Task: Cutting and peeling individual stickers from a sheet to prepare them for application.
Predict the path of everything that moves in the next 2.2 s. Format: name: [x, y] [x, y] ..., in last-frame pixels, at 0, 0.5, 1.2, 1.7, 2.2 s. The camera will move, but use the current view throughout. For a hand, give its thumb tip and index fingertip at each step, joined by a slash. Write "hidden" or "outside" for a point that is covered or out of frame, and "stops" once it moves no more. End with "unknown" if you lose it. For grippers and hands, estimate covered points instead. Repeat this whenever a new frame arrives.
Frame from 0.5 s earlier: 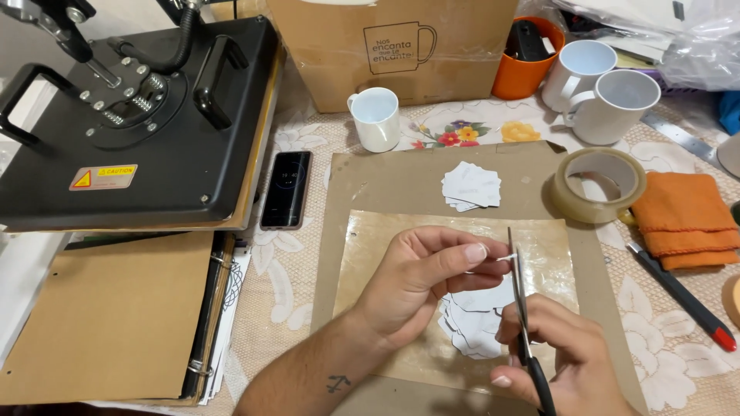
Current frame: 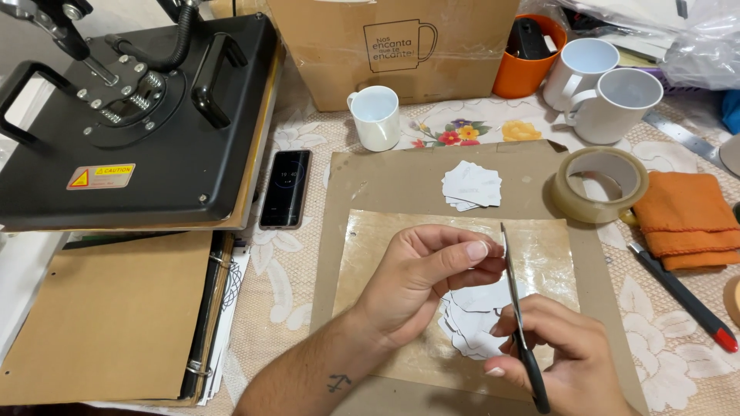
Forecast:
black-handled scissors: [519, 327] [541, 285] stops
left hand: [481, 251]/[491, 250] [467, 233]/[456, 208] [469, 233]/[440, 154] [428, 216]/[381, 138] [418, 207]/[367, 133]
right hand: [489, 367]/[502, 339] [514, 292]/[544, 286] [529, 321]/[546, 291] [490, 213]/[487, 199] [469, 199]/[486, 186]

